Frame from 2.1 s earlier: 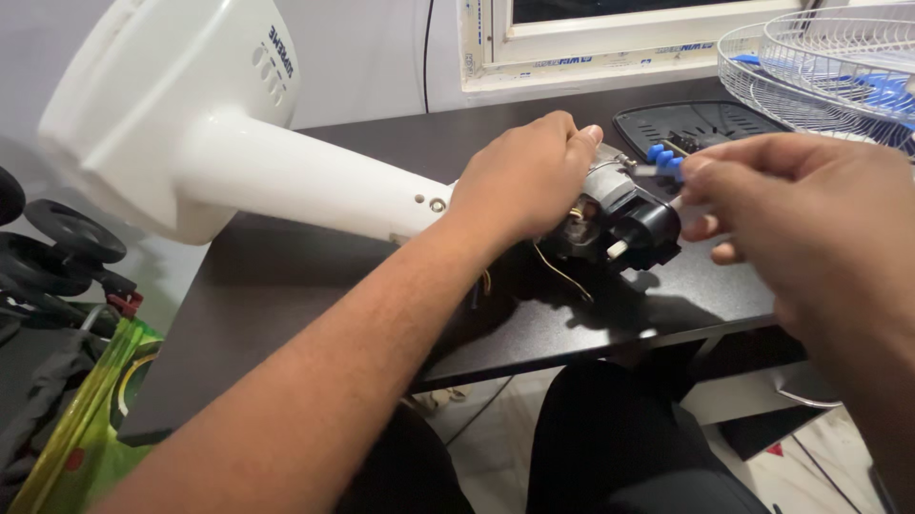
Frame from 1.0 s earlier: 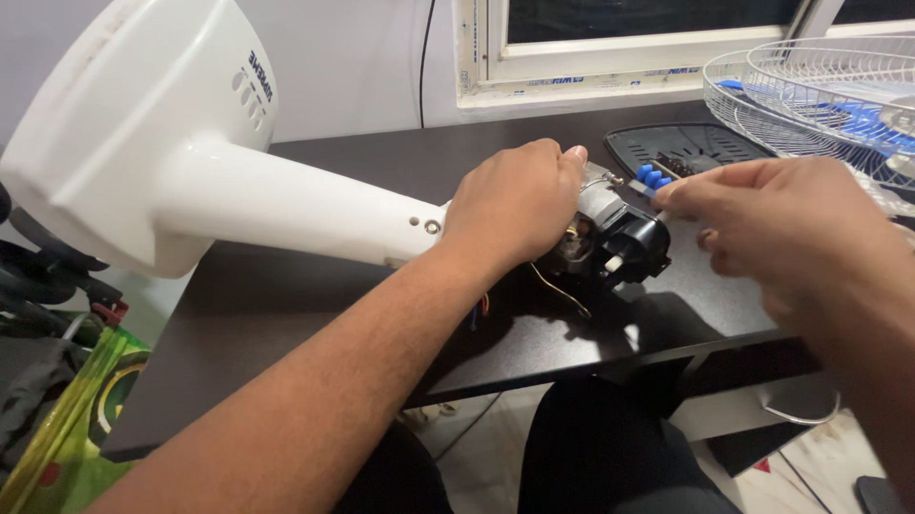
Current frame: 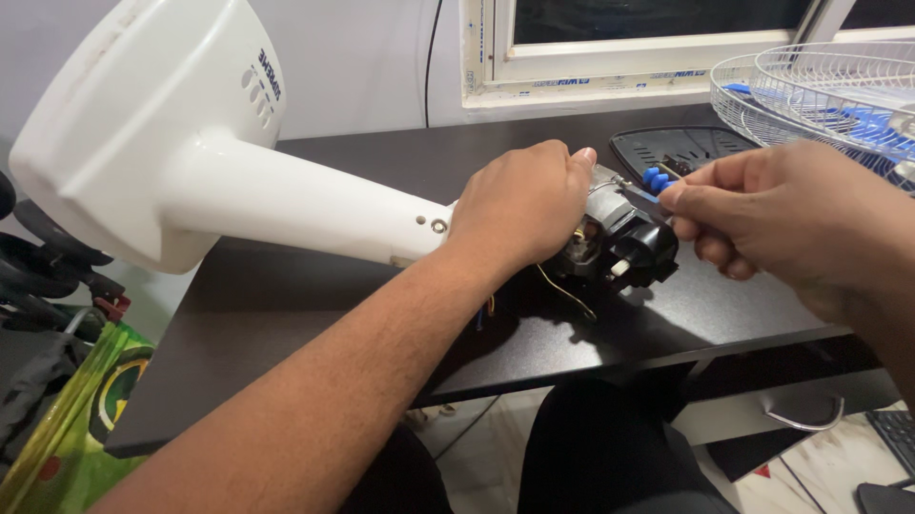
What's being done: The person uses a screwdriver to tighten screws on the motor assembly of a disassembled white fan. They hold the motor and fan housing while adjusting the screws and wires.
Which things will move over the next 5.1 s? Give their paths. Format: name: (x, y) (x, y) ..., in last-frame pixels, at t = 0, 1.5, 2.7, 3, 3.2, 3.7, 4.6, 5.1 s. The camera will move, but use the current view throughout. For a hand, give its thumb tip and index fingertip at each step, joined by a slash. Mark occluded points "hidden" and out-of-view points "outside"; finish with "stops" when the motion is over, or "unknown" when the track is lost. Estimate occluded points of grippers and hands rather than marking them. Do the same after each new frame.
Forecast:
left hand: (584, 151)/(565, 193) (583, 154)/(564, 185) (585, 154)/(564, 184) (586, 154)/(563, 185) (585, 157)/(562, 188) (582, 152)/(569, 177) (583, 155)/(574, 186) (580, 155)/(577, 177)
right hand: (672, 194)/(674, 227) (661, 202)/(671, 172) (650, 185)/(655, 215) (644, 194)/(668, 222) (654, 199)/(669, 213) (657, 190)/(673, 197) (667, 200)/(673, 202) (656, 197)/(654, 195)

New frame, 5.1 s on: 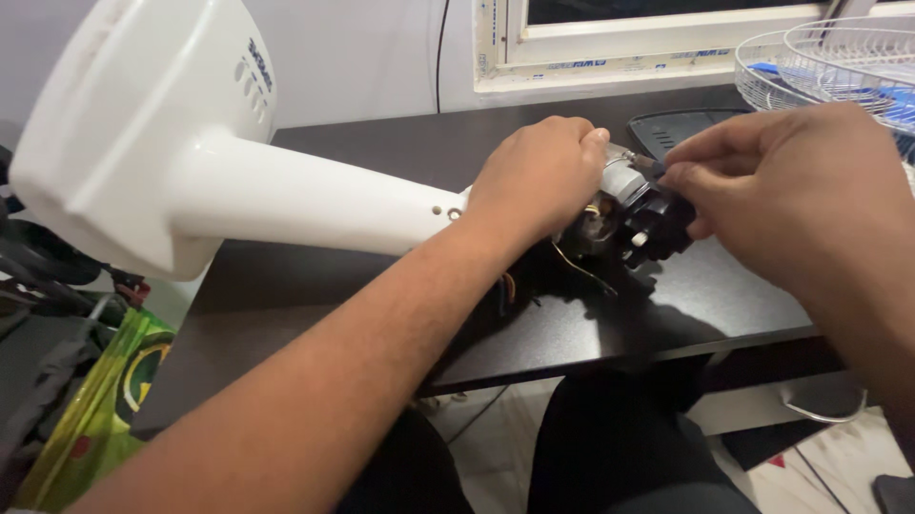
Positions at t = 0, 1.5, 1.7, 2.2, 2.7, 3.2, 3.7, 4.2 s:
right hand: (677, 172)/(675, 170) (682, 170)/(687, 157) (700, 184)/(684, 169) (679, 169)/(685, 159) (687, 164)/(692, 195) (665, 179)/(694, 185) (676, 173)/(695, 187) (678, 175)/(697, 180)

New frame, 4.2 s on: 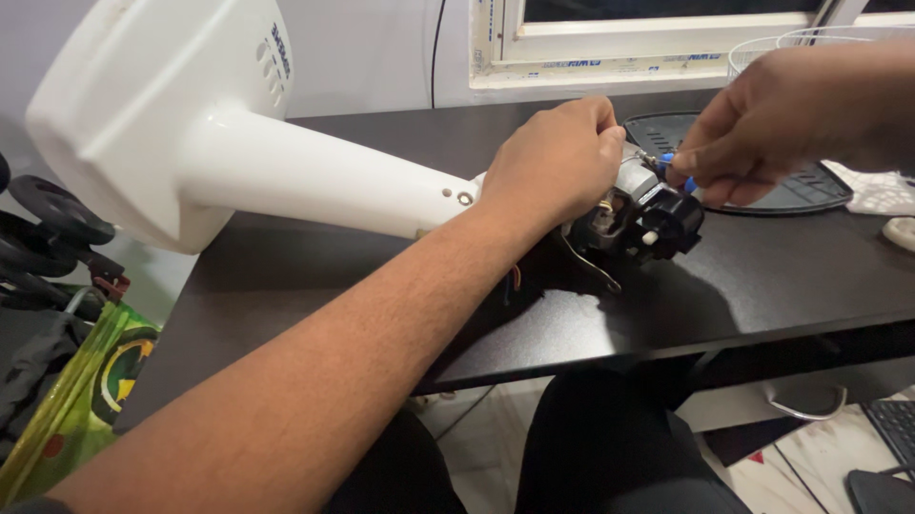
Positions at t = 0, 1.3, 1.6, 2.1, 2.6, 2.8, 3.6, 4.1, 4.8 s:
white fan stand with base: (214, 148) (214, 148) (214, 148) (214, 148) (214, 148) (223, 139) (278, 119) stops
fan motor assembly: (638, 204) (638, 209) (633, 208) (635, 203) (620, 207) (620, 207) (637, 202) (640, 214) (644, 217)
small thin blue-and-metal screwdriver: (662, 164) (653, 165) (659, 162) (664, 166) (730, 154) (731, 145) (759, 80) hidden hidden
left hand: (615, 129)/(605, 143) (613, 137)/(604, 149) (610, 138)/(601, 150) (607, 132)/(609, 140) (672, 241)/(604, 162) (657, 257)/(605, 157) (676, 272)/(653, 146) (680, 291)/(662, 155) (684, 292)/(665, 154)
right hand: (678, 172)/(695, 178) (659, 168)/(676, 165) (685, 153)/(693, 163) (696, 156)/(678, 159) (761, 162)/(745, 181) (743, 151)/(722, 165) (773, 108)/(749, 127) (795, 170)/(736, 178) (736, 178)/(749, 226)

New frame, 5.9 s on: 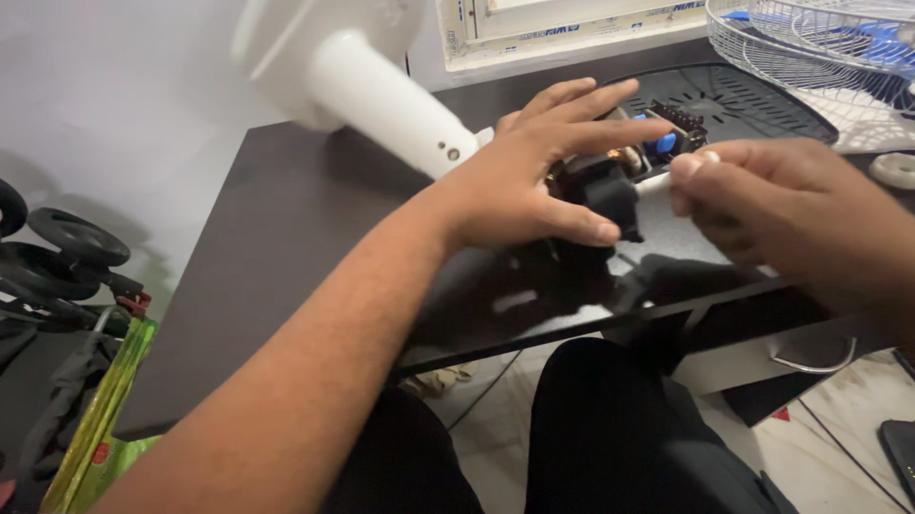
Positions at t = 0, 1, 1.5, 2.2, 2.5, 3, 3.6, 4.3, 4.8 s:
white fan stand with base: (357, 74) (537, 28) (541, 76) stops
fan motor assembly: (593, 186) (582, 164) (572, 147) (580, 156) (588, 158) (586, 164) (580, 158) (576, 160) (583, 166)
small thin blue-and-metal screwdriver: hidden (574, 231) (589, 216) (565, 221) (565, 226) (559, 231) (551, 223) (566, 226) (581, 233)
left hand: (601, 256)/(655, 139) (564, 162)/(553, 76) (554, 159)/(516, 118) (544, 160)/(537, 153) (544, 164)/(538, 161) (548, 177)/(539, 164) (546, 166)/(533, 167) (546, 164)/(529, 173) (561, 173)/(535, 179)
right hand: (671, 166)/(679, 227) (602, 237)/(586, 265) (618, 215)/(597, 242) (583, 218)/(564, 246) (589, 225)/(562, 252) (588, 220)/(569, 243) (568, 228)/(559, 244) (593, 234)/(570, 246) (602, 242)/(591, 246)

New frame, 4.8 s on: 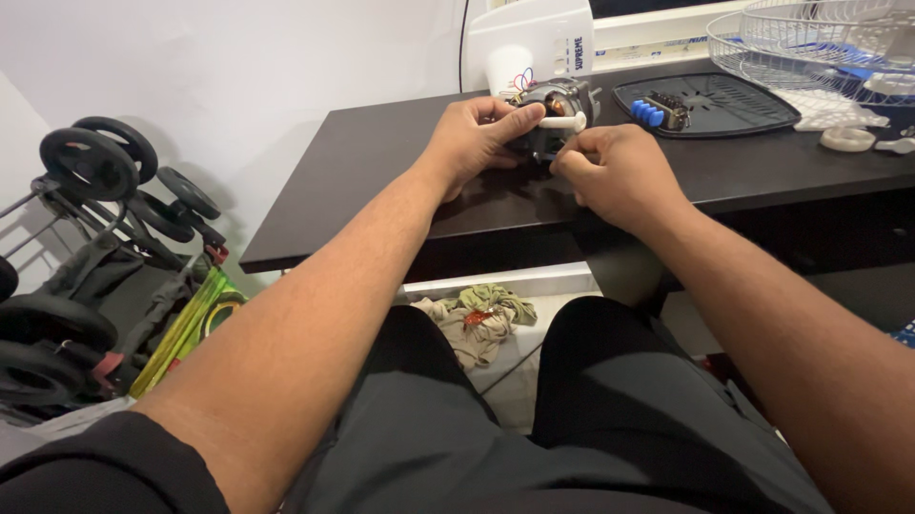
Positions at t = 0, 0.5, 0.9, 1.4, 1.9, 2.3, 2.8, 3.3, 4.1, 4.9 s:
white fan stand with base: (522, 53) (522, 53) (522, 53) (522, 53) (522, 53) (522, 53) (522, 53) (522, 53) (527, 51) (502, 44)
fan motor assembly: (555, 114) (555, 114) (555, 115) (556, 115) (557, 118) (558, 119) (558, 118) (557, 119) (537, 122) (554, 135)
small thin blue-and-metal screwdriver: (550, 157) (548, 154) (547, 156) (547, 159) (550, 160) (549, 160) (549, 159) (546, 159) hidden (614, 155)
left hand: (536, 113)/(526, 129) (537, 110)/(525, 127) (537, 113)/(524, 131) (536, 113)/(523, 131) (537, 117)/(526, 131) (541, 117)/(527, 133) (539, 116)/(525, 133) (538, 116)/(523, 133) (501, 123)/(503, 135) (546, 139)/(527, 142)
right hand: (563, 160)/(560, 170) (562, 158)/(559, 160) (560, 160)/(558, 164) (561, 162)/(559, 161) (563, 163)/(562, 165) (562, 164)/(561, 163) (569, 161)/(560, 170) (561, 162)/(559, 160) (654, 134)/(624, 135) (603, 110)/(596, 148)

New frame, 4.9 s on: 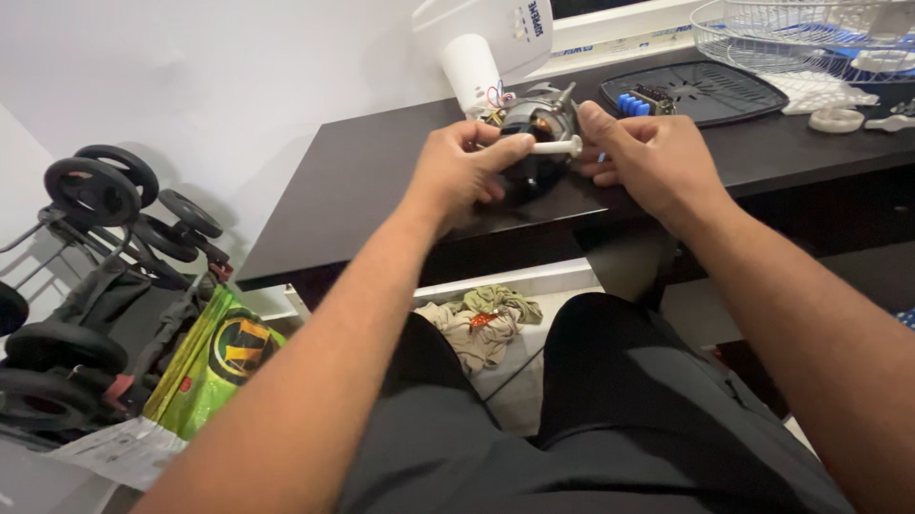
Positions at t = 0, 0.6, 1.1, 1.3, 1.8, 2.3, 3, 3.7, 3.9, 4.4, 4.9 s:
white fan stand with base: (478, 50) (378, 79) (373, 78) (366, 77) (316, 114) (323, 102) (345, 91) (330, 58) (334, 55) (336, 43) (330, 66)
fan motor assembly: (538, 138) (557, 139) (557, 134) (556, 133) (565, 137) stops
left hand: (530, 143)/(511, 147) (542, 160)/(494, 133) (499, 149)/(495, 76) (509, 140)/(498, 90) (502, 159)/(482, 131) (499, 156)/(475, 109) (414, 92)/(329, 109) (406, 99)/(421, 93) (407, 107)/(416, 74) (415, 122)/(415, 58) (404, 100)/(418, 97)
right hand: (585, 111)/(583, 149) (629, 100)/(610, 133) (623, 101)/(612, 147) (620, 98)/(615, 143) (628, 105)/(628, 147) (627, 113)/(628, 155) stops

